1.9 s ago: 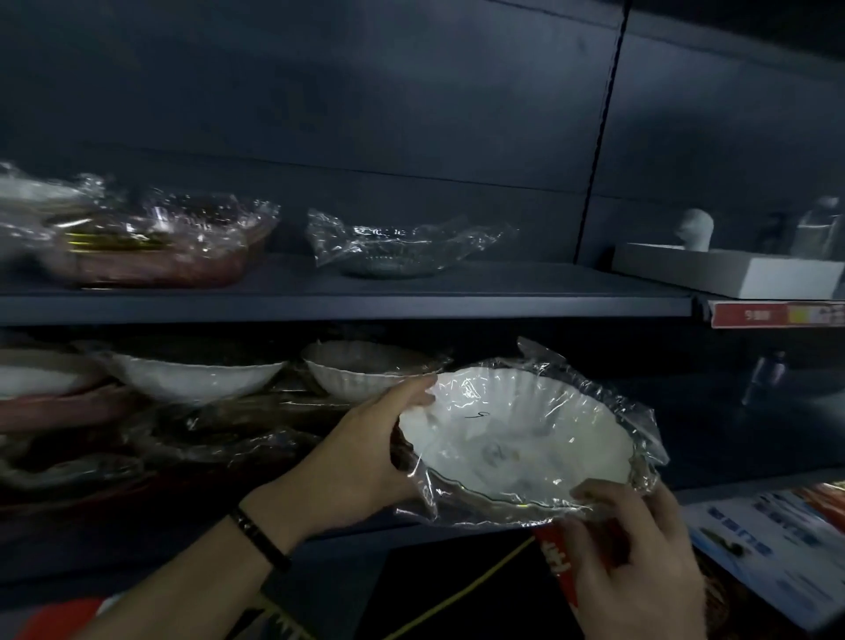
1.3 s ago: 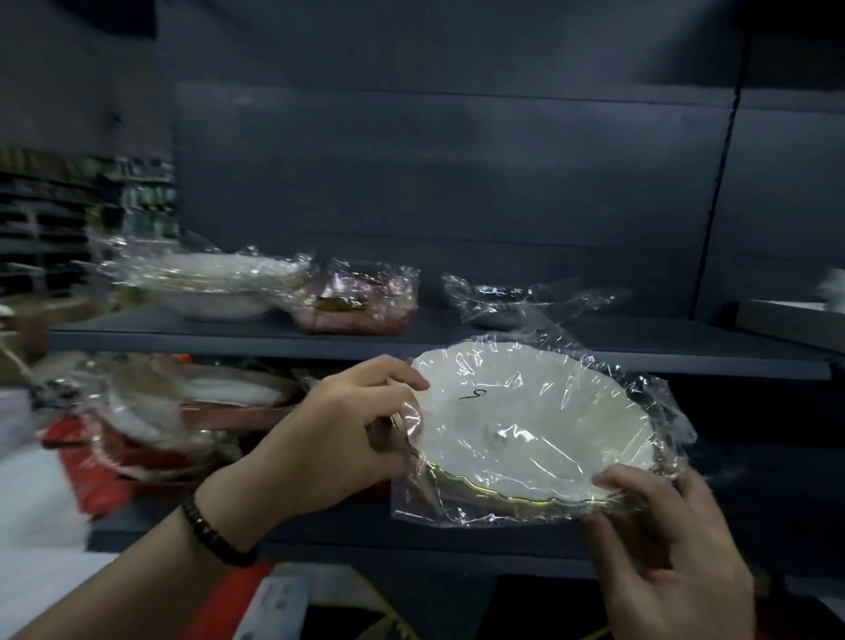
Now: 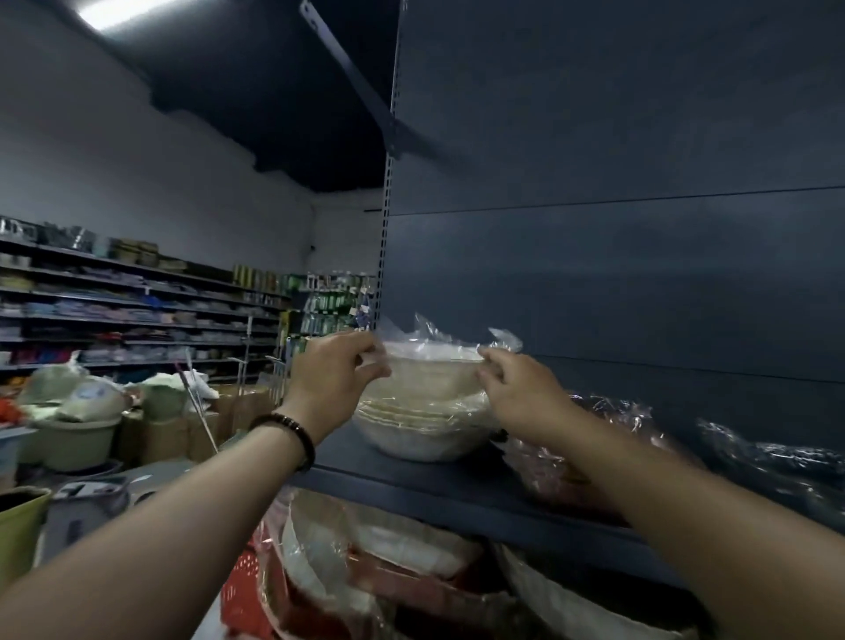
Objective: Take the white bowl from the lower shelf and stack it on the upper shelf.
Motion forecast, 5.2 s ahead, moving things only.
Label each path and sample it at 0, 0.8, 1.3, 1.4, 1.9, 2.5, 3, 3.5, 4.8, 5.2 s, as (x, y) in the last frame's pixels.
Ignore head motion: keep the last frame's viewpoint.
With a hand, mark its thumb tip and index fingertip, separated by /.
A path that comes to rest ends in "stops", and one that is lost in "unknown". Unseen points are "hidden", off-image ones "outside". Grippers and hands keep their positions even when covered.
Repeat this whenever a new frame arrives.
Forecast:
white scalloped bowl in plastic wrap: (426, 375) (428, 392) (424, 383) stops
white scalloped bowl in plastic wrap: outside outside outside outside outside outside outside outside (449, 356) (431, 354)
left hand: (388, 369)/(383, 366) (368, 415)/(370, 372) outside outside outside outside outside outside (387, 355)/(377, 330) (382, 347)/(376, 341)
right hand: (479, 364)/(476, 357) (485, 377)/(488, 400) (799, 630)/(799, 627) outside outside outside outside outside (569, 364)/(584, 371) (485, 349)/(507, 358)

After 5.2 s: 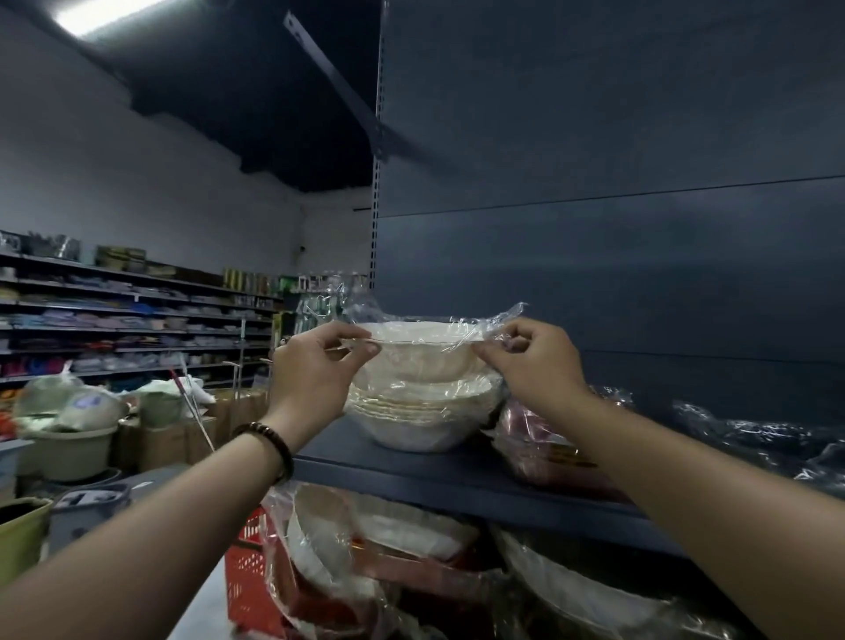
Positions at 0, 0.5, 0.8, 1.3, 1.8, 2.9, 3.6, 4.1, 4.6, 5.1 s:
white scalloped bowl in plastic wrap: (422, 350) (419, 379) stops
white scalloped bowl in plastic wrap: (588, 591) (588, 591) (588, 591) (588, 591) (588, 591) (585, 580) outside outside (442, 554) (434, 320)
left hand: (377, 345)/(370, 339) (369, 380)/(373, 377) (361, 387)/(369, 383) (464, 557)/(474, 544) outside outside/(563, 591) outside/(534, 633) outside outside (375, 331)/(367, 302)
right hand: (472, 343)/(493, 351) (464, 388)/(481, 396) (475, 399)/(473, 403) (574, 492)/(591, 511) outside (648, 627)/(634, 600) outside outside outside (493, 340)/(517, 348)

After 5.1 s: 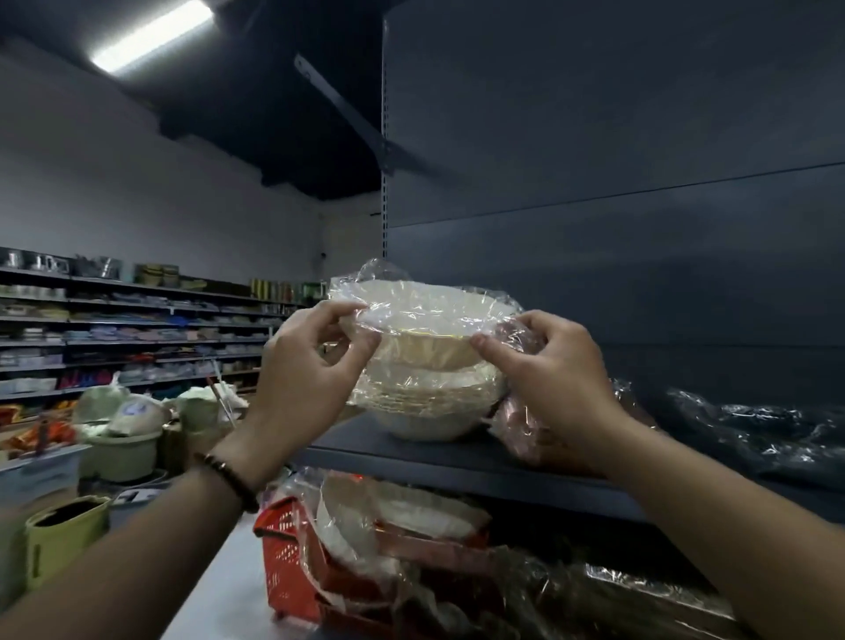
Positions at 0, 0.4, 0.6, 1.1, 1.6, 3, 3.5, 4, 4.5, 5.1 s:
white scalloped bowl in plastic wrap: (429, 323) (429, 343) (432, 370) (430, 376) (433, 372) (433, 372) (433, 372) (433, 372) (433, 372) hidden
white scalloped bowl in plastic wrap: (425, 511) (425, 511) (425, 511) (425, 511) (425, 511) (405, 515) (417, 567) (424, 622) (388, 557) (422, 350)
left hand: (376, 336)/(369, 312) (394, 339)/(385, 343) (400, 360)/(389, 363) (393, 382)/(394, 391) (392, 511)/(388, 499) (399, 603)/(386, 574) (377, 622)/(324, 545) outside outside (372, 371)/(351, 351)
right hand: (472, 339)/(496, 345) (458, 334)/(480, 327) (457, 355)/(476, 364) (462, 377)/(473, 389) (426, 508)/(441, 521) (428, 521)/(435, 513) (451, 608)/(460, 594) outside outside/(510, 600) (474, 373)/(494, 354)

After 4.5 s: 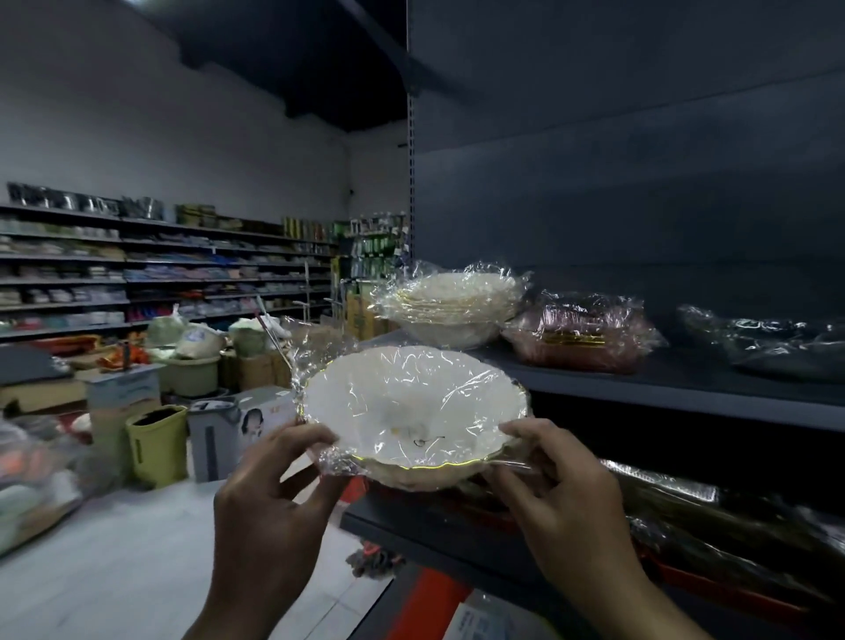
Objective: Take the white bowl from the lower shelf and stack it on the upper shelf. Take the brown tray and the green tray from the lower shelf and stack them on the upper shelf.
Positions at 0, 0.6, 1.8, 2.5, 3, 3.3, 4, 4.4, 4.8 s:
white scalloped bowl in plastic wrap: (415, 412) (443, 263) (454, 289) stops
pinkish-brown tray with gold handles: hidden hidden hidden hidden (809, 495) (809, 495) outside outside outside
left hand: (354, 470)/(340, 446) (400, 273)/(383, 258) (407, 288)/(411, 303) (424, 330)/(423, 317) (667, 508)/(668, 505) (842, 576)/(837, 569) outside outside outside
right hand: (482, 465)/(502, 430) (485, 274)/(504, 259) (485, 290)/(492, 306) (513, 302)/(515, 301) (789, 475)/(787, 476) outside outside outside outside

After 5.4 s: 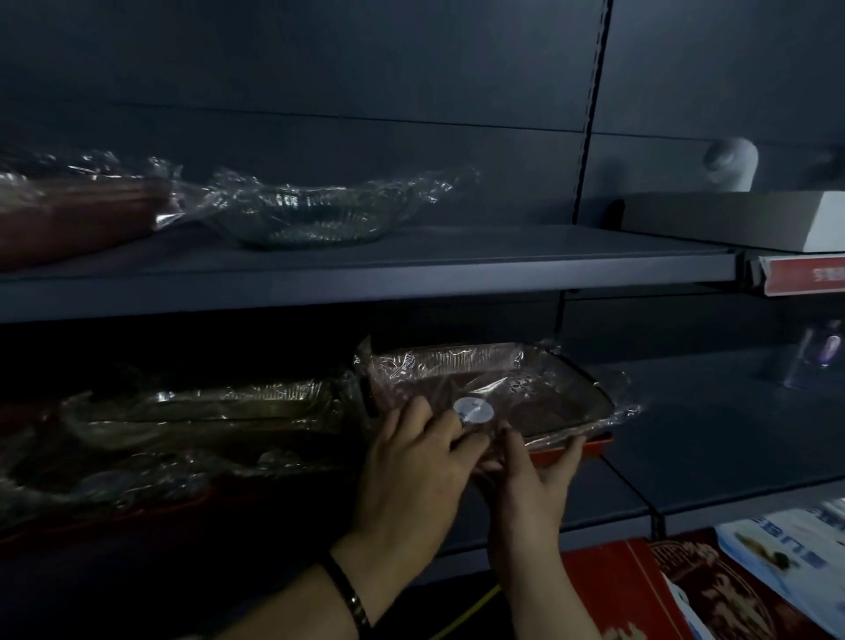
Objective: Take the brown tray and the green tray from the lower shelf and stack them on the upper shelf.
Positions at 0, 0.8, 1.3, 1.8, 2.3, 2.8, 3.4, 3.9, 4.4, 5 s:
pinkish-brown tray with gold handles: (482, 402) (283, 533) outside hidden hidden outside outside outside outside outside
left hand: (469, 453)/(478, 437) (147, 539)/(165, 512) outside unknown
right hand: (497, 424)/(573, 412) (400, 501)/(409, 455) outside unknown

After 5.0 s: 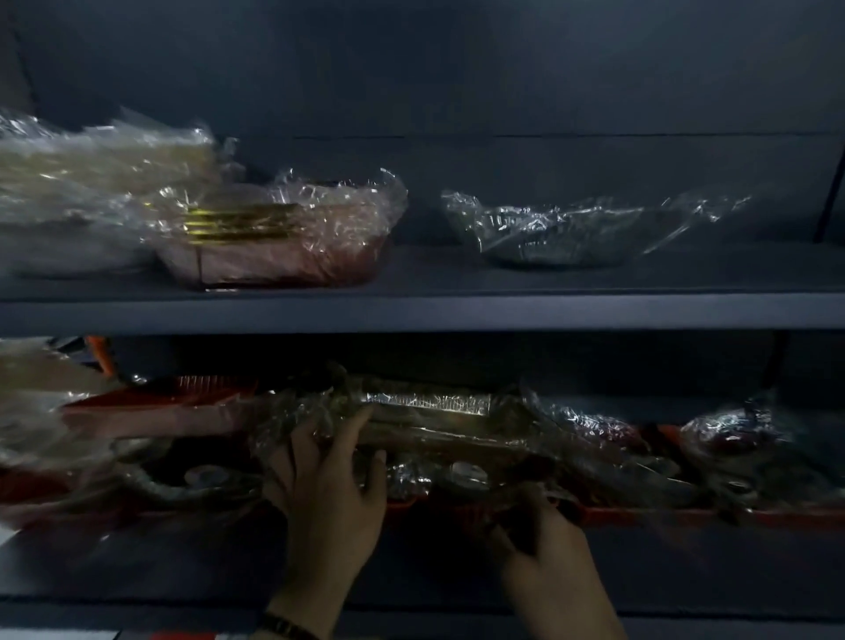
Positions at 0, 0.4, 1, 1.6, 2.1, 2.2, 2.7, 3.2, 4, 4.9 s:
olive-green tray with gold handles: (425, 425) (425, 425) (416, 441) (431, 477) (396, 503) (385, 505) (346, 541) (235, 573) (256, 121) (301, 207)
left hand: (386, 455)/(376, 407) (391, 440)/(376, 416) (421, 503)/(410, 482) (298, 554)/(261, 526) (270, 538)/(267, 521) (253, 540)/(254, 556) outside unknown
right hand: (482, 536)/(482, 509) (466, 548)/(463, 525) (465, 534)/(484, 449) (429, 614)/(470, 509) outside/(446, 554) outside/(422, 566) outside unknown

